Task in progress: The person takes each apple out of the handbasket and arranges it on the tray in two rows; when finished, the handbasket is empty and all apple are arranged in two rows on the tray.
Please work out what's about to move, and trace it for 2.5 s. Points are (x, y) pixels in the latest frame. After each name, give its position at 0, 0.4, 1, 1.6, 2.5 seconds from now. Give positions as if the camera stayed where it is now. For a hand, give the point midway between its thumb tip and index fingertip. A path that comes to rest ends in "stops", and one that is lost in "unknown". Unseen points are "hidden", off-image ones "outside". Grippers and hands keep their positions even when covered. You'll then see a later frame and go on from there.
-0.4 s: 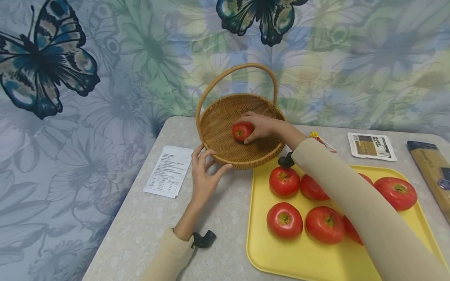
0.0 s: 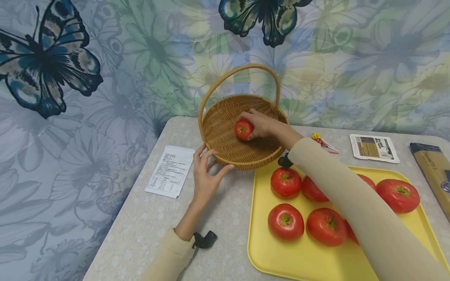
red apple: (244, 130) (245, 129) (287, 135) (376, 186) (414, 237)
right hand: (236, 131) (237, 130) (283, 137) (375, 187) (410, 234)

